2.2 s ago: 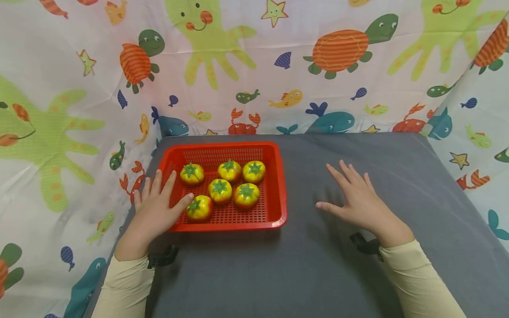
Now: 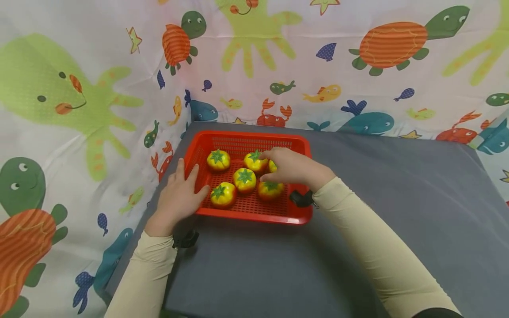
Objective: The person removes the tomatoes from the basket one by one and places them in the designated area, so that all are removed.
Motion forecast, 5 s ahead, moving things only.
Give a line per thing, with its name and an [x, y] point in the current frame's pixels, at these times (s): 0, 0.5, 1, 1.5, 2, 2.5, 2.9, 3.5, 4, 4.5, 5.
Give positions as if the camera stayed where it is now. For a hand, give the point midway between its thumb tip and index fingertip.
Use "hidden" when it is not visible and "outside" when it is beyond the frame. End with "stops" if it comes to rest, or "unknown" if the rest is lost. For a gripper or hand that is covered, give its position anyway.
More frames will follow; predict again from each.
yellow-red tomato: [270, 189] [270, 189] [268, 189] [268, 190] [267, 186] [274, 176] [282, 167] [300, 159] [312, 156] [325, 154] [330, 157]
right hand: [262, 171] [265, 183] [264, 189] [264, 190] [264, 185] [272, 176] [281, 166] [300, 159] [312, 154] [324, 152] [330, 155]

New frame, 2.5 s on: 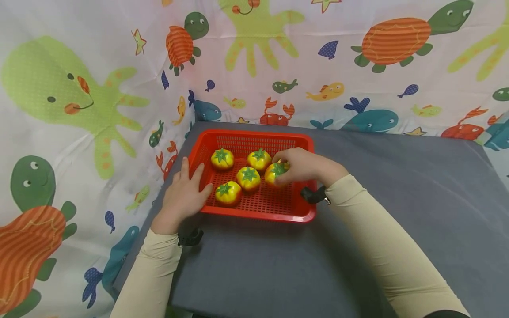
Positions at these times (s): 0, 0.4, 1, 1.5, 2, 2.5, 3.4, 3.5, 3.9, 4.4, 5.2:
yellow-red tomato: [277, 174] [285, 165] [303, 157] [316, 153] [328, 151] [334, 154] [337, 164] stops
right hand: [275, 174] [283, 164] [302, 156] [314, 152] [326, 150] [332, 152] [335, 160] stops

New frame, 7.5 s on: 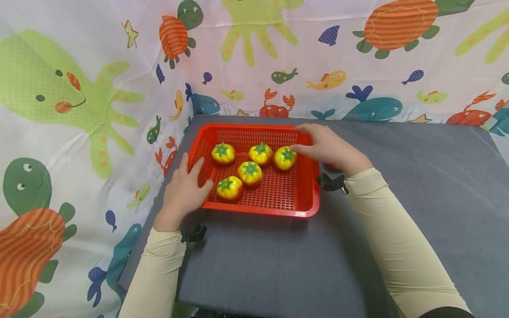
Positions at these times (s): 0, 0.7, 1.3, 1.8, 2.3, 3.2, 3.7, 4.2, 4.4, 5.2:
right hand: [294, 140] [281, 140] [278, 145] [280, 151] [281, 159] [279, 159] [279, 156] [278, 153] [278, 152] [282, 148]

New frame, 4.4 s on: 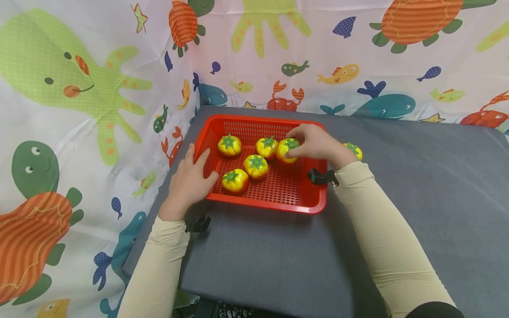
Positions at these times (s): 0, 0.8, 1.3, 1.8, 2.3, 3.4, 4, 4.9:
yellow-red tomato: [288, 150] [294, 146] [303, 142] [322, 137] [345, 138] [380, 147] [383, 156] [379, 160]
right hand: [287, 147] [291, 143] [300, 139] [318, 133] [340, 132] [377, 141] [381, 149] [377, 153]

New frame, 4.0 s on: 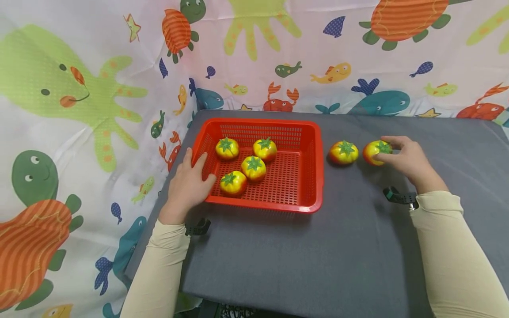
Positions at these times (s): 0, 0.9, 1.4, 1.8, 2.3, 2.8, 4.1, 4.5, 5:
right hand: [375, 146] [372, 150] [371, 150] [371, 148] [374, 145] [366, 137] [284, 130] [272, 133] [261, 139]

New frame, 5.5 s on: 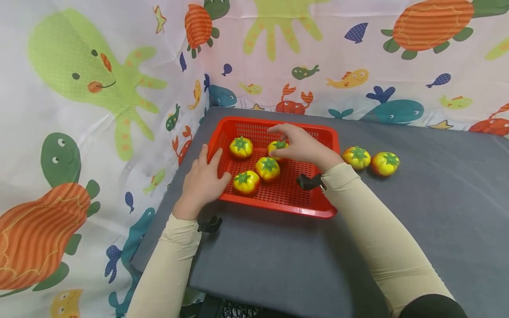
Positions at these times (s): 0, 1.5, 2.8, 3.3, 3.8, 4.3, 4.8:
yellow-red tomato: [267, 169] [266, 168] [267, 163] [268, 156] [267, 152] [271, 152] [284, 150]
right hand: [270, 144] [265, 166] [266, 164] [267, 156] [265, 151] [270, 151] [284, 150]

